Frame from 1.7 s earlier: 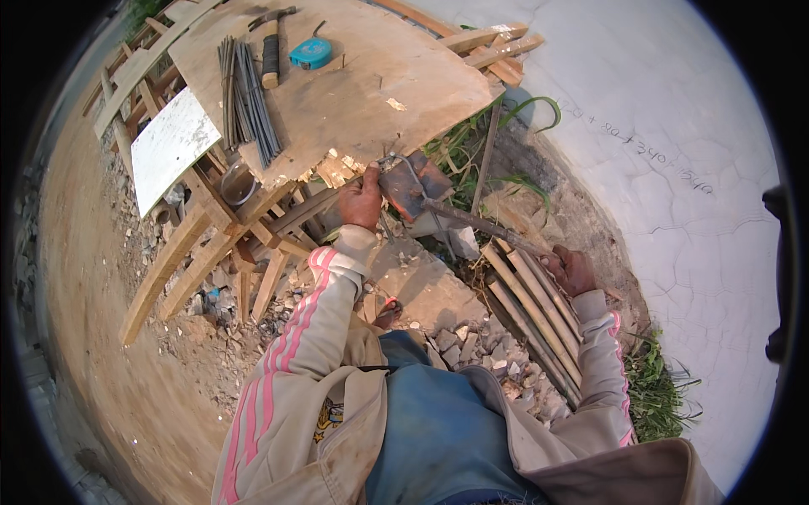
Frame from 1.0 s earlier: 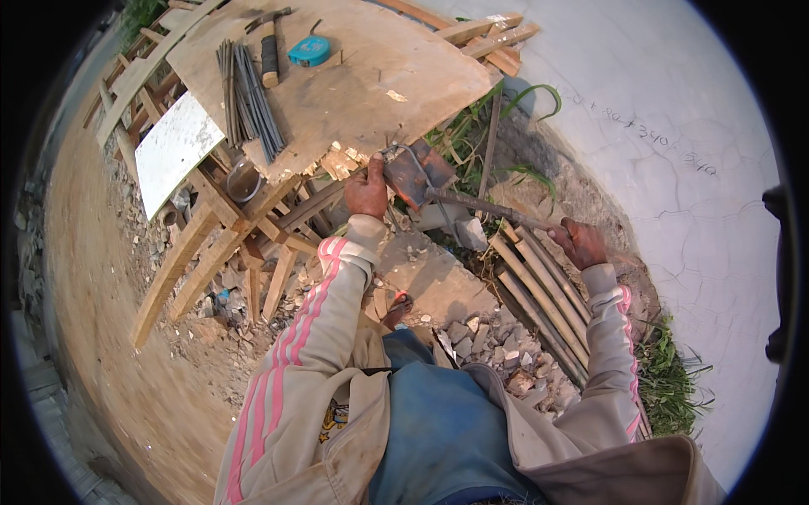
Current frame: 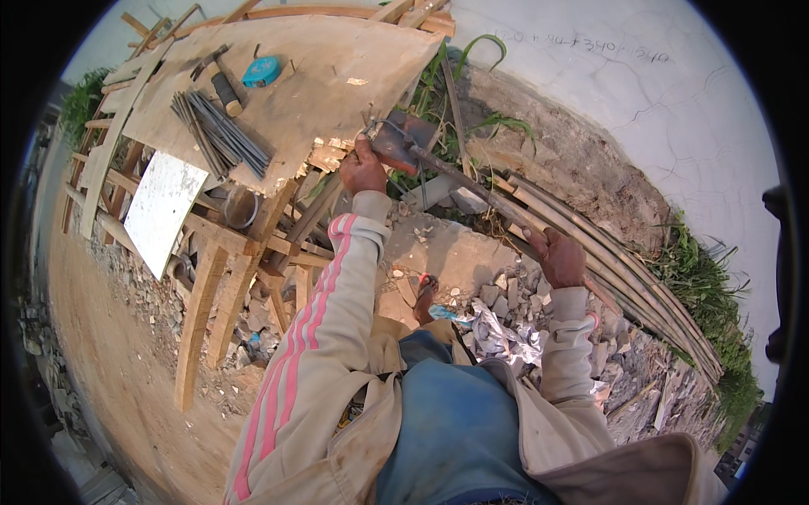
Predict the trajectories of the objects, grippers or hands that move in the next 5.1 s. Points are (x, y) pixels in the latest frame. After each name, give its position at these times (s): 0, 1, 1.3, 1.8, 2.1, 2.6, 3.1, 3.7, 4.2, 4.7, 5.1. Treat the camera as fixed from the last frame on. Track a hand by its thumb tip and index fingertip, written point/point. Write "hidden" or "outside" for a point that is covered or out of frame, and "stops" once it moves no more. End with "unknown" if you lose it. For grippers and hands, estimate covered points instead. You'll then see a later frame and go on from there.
long rusty rebar bending lever: (514, 216) (465, 275) (467, 281) (444, 290) (450, 277) (480, 211) (477, 126) (479, 116) (477, 97) (382, 90) (425, 110)
bent rebar stirrup: (386, 139) (399, 143) (404, 142) (402, 141) (400, 144) (388, 144) (426, 173) (424, 157) (416, 129) (391, 132) (395, 152)
left hand: (360, 135)/(373, 153) (389, 145)/(400, 159) (406, 163)/(413, 166) (411, 169)/(418, 162) (405, 166)/(412, 165) (398, 178)/(402, 168) (415, 215)/(421, 203) (368, 170)/(391, 174) (376, 124)/(379, 112) (382, 139)/(379, 155) (377, 169)/(391, 177)
right hand: (524, 233)/(546, 246) (459, 298)/(477, 317) (455, 296)/(473, 318) (435, 302)/(450, 323) (439, 307)/(457, 321) (481, 278)/(493, 289) (460, 165)/(452, 164) (453, 162)/(452, 162) (450, 147)/(451, 138) (407, 113)/(408, 90) (436, 143)/(449, 139)

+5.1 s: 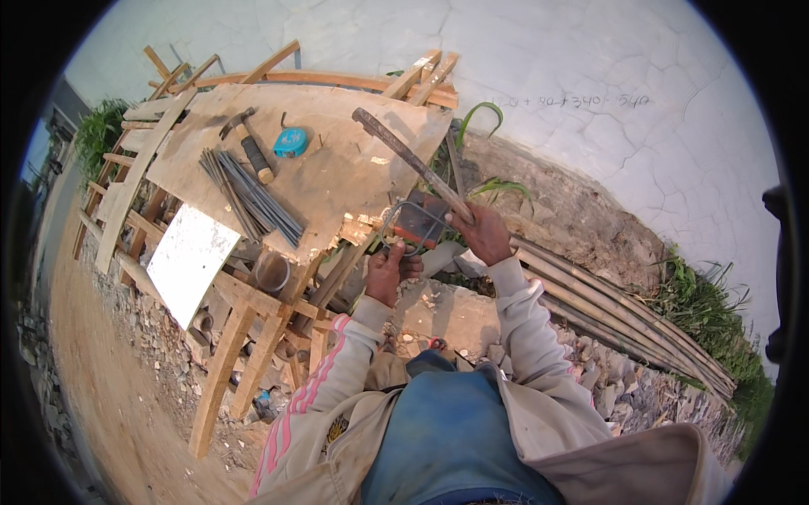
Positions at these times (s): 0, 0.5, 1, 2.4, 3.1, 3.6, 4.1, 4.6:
long rusty rebar bending lever: (440, 188) (442, 196) (449, 199) (517, 247) (522, 227) (512, 220) (482, 221) (489, 204)
bent rebar stirrup: (415, 227) (415, 229) (417, 226) (407, 225) (407, 224) (411, 222) (452, 248) (444, 231)
left hand: (399, 242)/(411, 249) (386, 227)/(397, 239) (392, 220)/(401, 230) (386, 216)/(392, 226) (386, 217)/(393, 226) (391, 219)/(396, 231) (452, 235)/(433, 243) (428, 223)/(419, 226)
right hand: (450, 219)/(461, 214) (447, 224)/(453, 224) (447, 227)/(453, 230) (537, 261)/(547, 263) (539, 229)/(548, 227) (525, 233)/(533, 229) (484, 241)/(487, 252) (479, 246)/(480, 244)

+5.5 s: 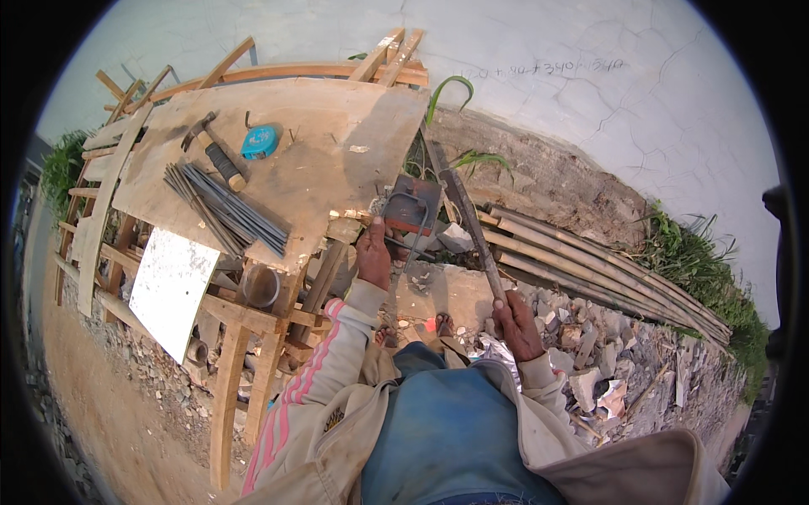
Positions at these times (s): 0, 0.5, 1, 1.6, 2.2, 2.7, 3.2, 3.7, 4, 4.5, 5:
long rusty rebar bending lever: (487, 259) (486, 296) (488, 298) (471, 303) (461, 307) (456, 310) (472, 247) (468, 199) (452, 184) (438, 193) (460, 202)
bent rebar stirrup: (403, 218) (404, 217) (403, 219) (404, 219) (406, 219) (406, 220) (419, 226) (421, 211) (411, 205) (400, 210) (400, 210)
left hand: (374, 219)/(388, 234) (375, 219)/(388, 234) (378, 218)/(391, 234) (398, 227)/(406, 243) (415, 244)/(419, 254) (412, 241)/(418, 252) (432, 243)/(443, 237) (378, 212)/(401, 220) (370, 205)/(388, 218) (361, 211)/(378, 227) (362, 209)/(379, 229)
right hand: (496, 302)/(496, 311) (495, 321)/(501, 325) (495, 320)/(504, 325) (478, 331)/(485, 338) (468, 334)/(468, 352) (458, 338)/(459, 354) (455, 275)/(458, 275) (455, 228)/(459, 234) (442, 211)/(448, 216) (429, 211)/(435, 218) (461, 216)/(470, 213)

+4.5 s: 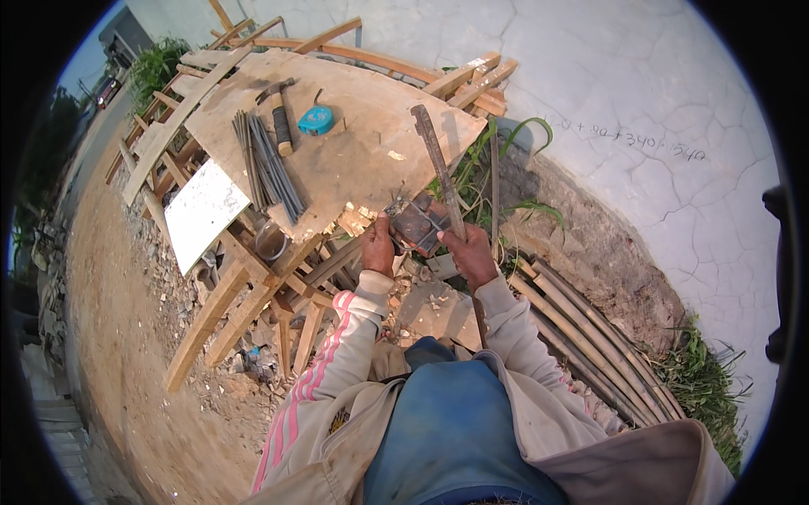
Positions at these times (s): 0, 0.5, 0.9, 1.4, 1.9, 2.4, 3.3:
long rusty rebar bending lever: (456, 221) (472, 237) (494, 264) (529, 272) (540, 240) (538, 238) (511, 287)
right hand: (441, 235)/(446, 244) (467, 251)/(479, 252) (493, 283)/(499, 284) (534, 282)/(549, 288) (536, 245)/(551, 243) (532, 245)/(551, 242) (512, 292)/(528, 300)

